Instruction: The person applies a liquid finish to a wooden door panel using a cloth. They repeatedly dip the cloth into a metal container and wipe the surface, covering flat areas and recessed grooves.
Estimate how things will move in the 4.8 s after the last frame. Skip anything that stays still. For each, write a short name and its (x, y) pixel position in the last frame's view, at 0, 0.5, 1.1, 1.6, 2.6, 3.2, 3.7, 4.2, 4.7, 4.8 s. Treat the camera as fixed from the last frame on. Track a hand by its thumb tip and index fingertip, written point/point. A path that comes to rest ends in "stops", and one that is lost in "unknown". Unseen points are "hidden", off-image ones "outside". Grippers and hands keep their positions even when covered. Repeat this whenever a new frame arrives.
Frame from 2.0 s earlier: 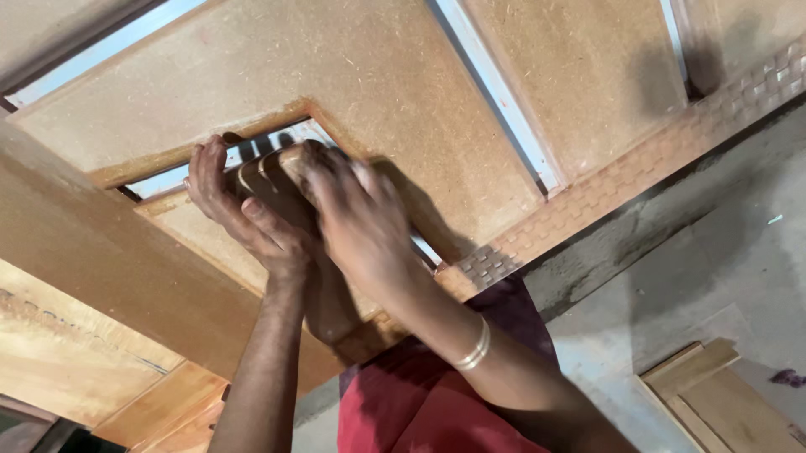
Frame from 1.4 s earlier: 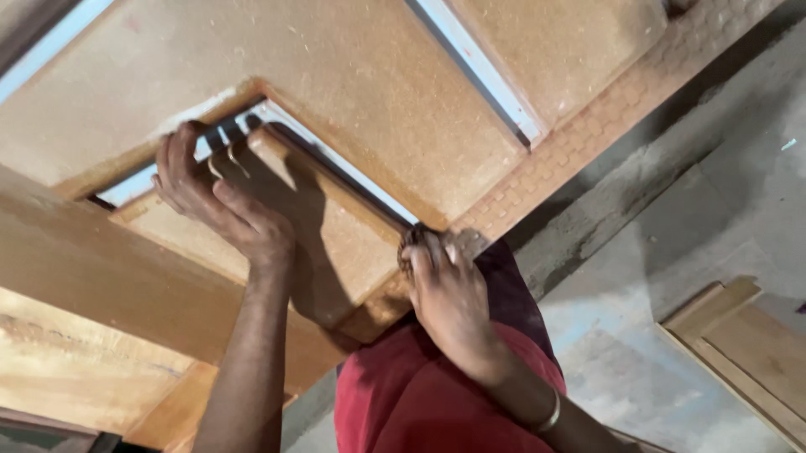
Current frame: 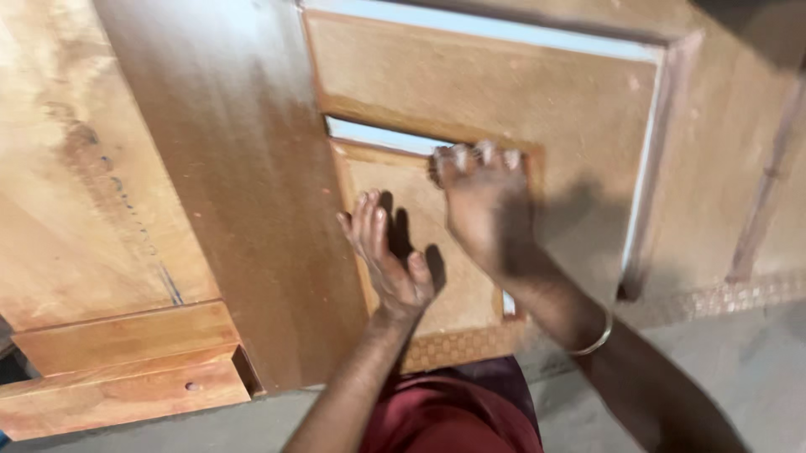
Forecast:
brown polishing cloth: (451, 164) (419, 163) (399, 325) (401, 336) (478, 225) (438, 186) (423, 264) (402, 340) (467, 205) (482, 236)
left hand: (415, 250)/(379, 211) (387, 238)/(341, 218) (279, 308)/(246, 294) (304, 324)/(261, 310) (315, 317)/(283, 289) (347, 310)/(322, 283) (336, 314)/(303, 283) (315, 331)/(301, 297) (322, 318)/(303, 293) (327, 321)/(309, 295)
right hand: (456, 183)/(443, 149) (431, 195)/(409, 155) (435, 352)/(395, 339) (432, 362)/(385, 347) (521, 250)/(471, 226) (475, 198)/(419, 179) (463, 282)/(414, 265) (433, 359)/(397, 353) (499, 214)/(449, 201) (522, 259)/(473, 244)

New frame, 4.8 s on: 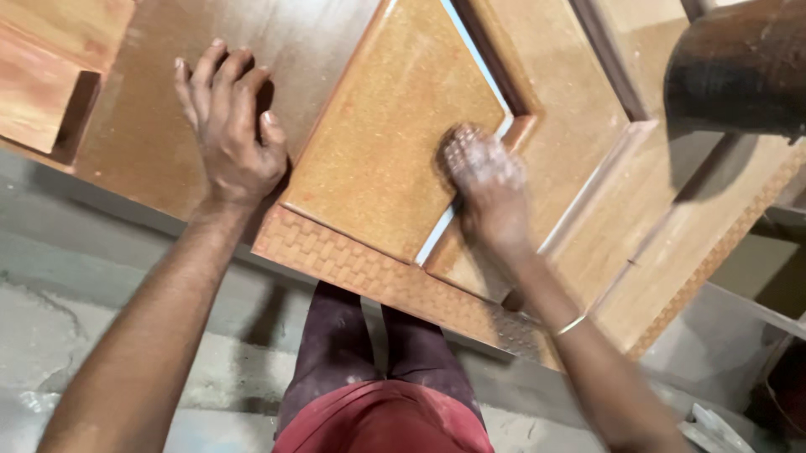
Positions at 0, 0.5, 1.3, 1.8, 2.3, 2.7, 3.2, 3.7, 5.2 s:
brown polishing cloth: (460, 151) (547, 282) outside outside (689, 237) (571, 255) (529, 300) (535, 289) (540, 303)
left hand: (269, 107)/(262, 72) (340, 168)/(346, 113) (614, 197)/(614, 147) (608, 192)/(609, 143) (609, 177)/(631, 141) (651, 118)/(670, 83) (671, 123)/(676, 88) (651, 117)/(660, 85) (569, 206)/(585, 165)
right hand: (476, 195)/(450, 151) (570, 289)/(561, 257) outside outside (710, 244)/(693, 220) (548, 252)/(584, 233) (514, 295)/(534, 276) (523, 285)/(540, 272) (540, 316)/(536, 293)

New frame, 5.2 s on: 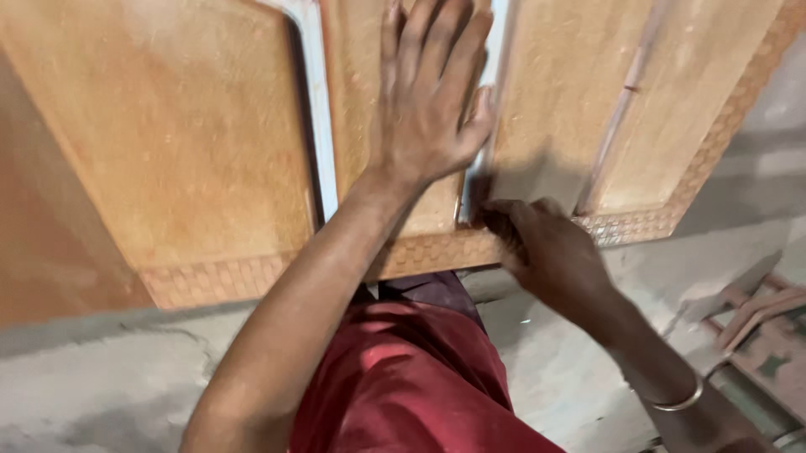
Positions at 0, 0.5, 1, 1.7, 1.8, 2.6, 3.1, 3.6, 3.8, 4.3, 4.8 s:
brown polishing cloth: (497, 221) (482, 215) (477, 207) (485, 214) (530, 103) (514, 98) hidden outside outside outside outside
left hand: (478, 84)/(469, 10) (490, 75)/(472, 17) (491, 59)/(473, 7) (466, 75)/(444, 6) (466, 78)/(448, 11) (447, 92)/(445, 18) outside outside outside outside outside
right hand: (499, 240)/(492, 209) (503, 230)/(479, 219) (485, 239)/(468, 222) (502, 218)/(482, 205) (514, 107)/(515, 100) (519, 124)/(497, 92) unknown

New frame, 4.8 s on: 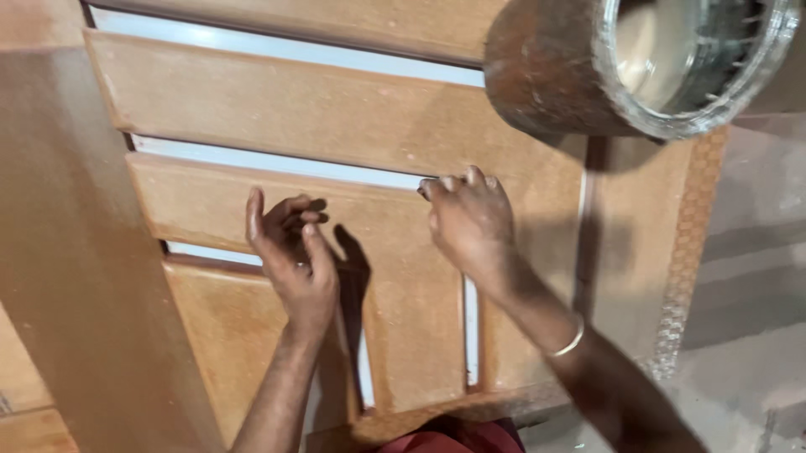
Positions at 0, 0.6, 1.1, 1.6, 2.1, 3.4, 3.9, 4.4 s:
brown polishing cloth: (435, 190) (415, 192) (193, 163) (162, 166) (154, 157) (220, 125) (223, 122) (342, 142)
left hand: (308, 227)/(256, 193) (177, 234)/(110, 207) (118, 267)/(58, 232) (122, 271)/(73, 229) (95, 278)/(47, 243) (122, 269)/(69, 229) (137, 254)/(79, 223) (177, 228)/(132, 204)
right hand: (428, 209)/(421, 186) (410, 215)/(398, 176) (194, 181)/(170, 155) (169, 182)/(152, 161) (161, 168)/(145, 140) (214, 147)/(218, 127) (221, 147)/(224, 124) (336, 163)/(341, 138)

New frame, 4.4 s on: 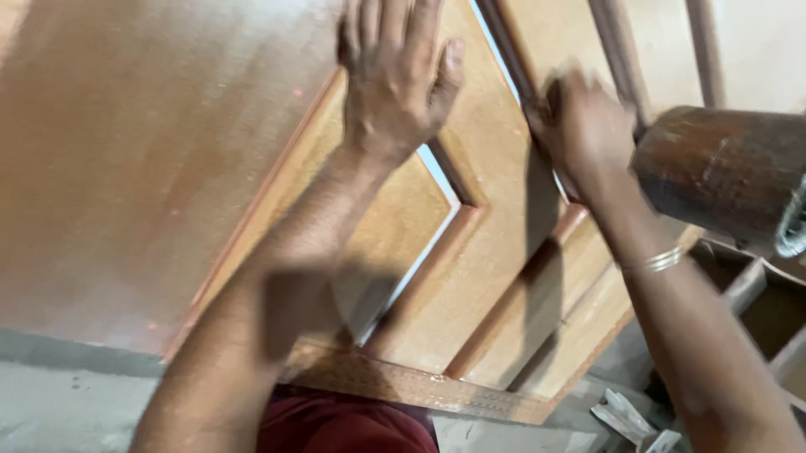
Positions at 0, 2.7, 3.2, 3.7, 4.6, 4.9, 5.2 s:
brown polishing cloth: (557, 98) (611, 197) (553, 113) outside (261, 22) outside (200, 182)
right hand: (528, 110)/(558, 95) (613, 213)/(589, 194) (558, 115)/(528, 98) outside (302, 51)/outside outside (241, 194)/(215, 136)

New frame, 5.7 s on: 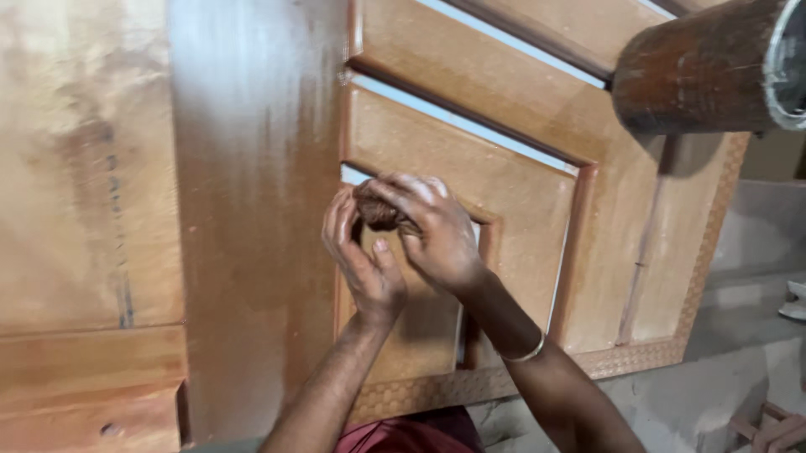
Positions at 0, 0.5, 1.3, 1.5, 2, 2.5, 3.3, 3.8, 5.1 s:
brown polishing cloth: (380, 205) (462, 126) (544, 327) (537, 344) (550, 204) (545, 277) (542, 257) (511, 229) (494, 242)
left hand: (381, 233)/(348, 199) (403, 194)/(373, 154) (417, 194)/(409, 146) (422, 210)/(416, 165) (437, 242)/(424, 205) (434, 248)/(415, 214) (420, 251)/(398, 214) (439, 258)/(398, 222) (436, 258)/(386, 222)
right hand: (426, 225)/(391, 180) (449, 138)/(455, 114) (539, 338)/(555, 304) (539, 377)/(542, 336) (554, 233)/(546, 199) (551, 301)/(536, 273) (545, 281)/(531, 245) (511, 248)/(501, 212) (503, 262)/(484, 230)

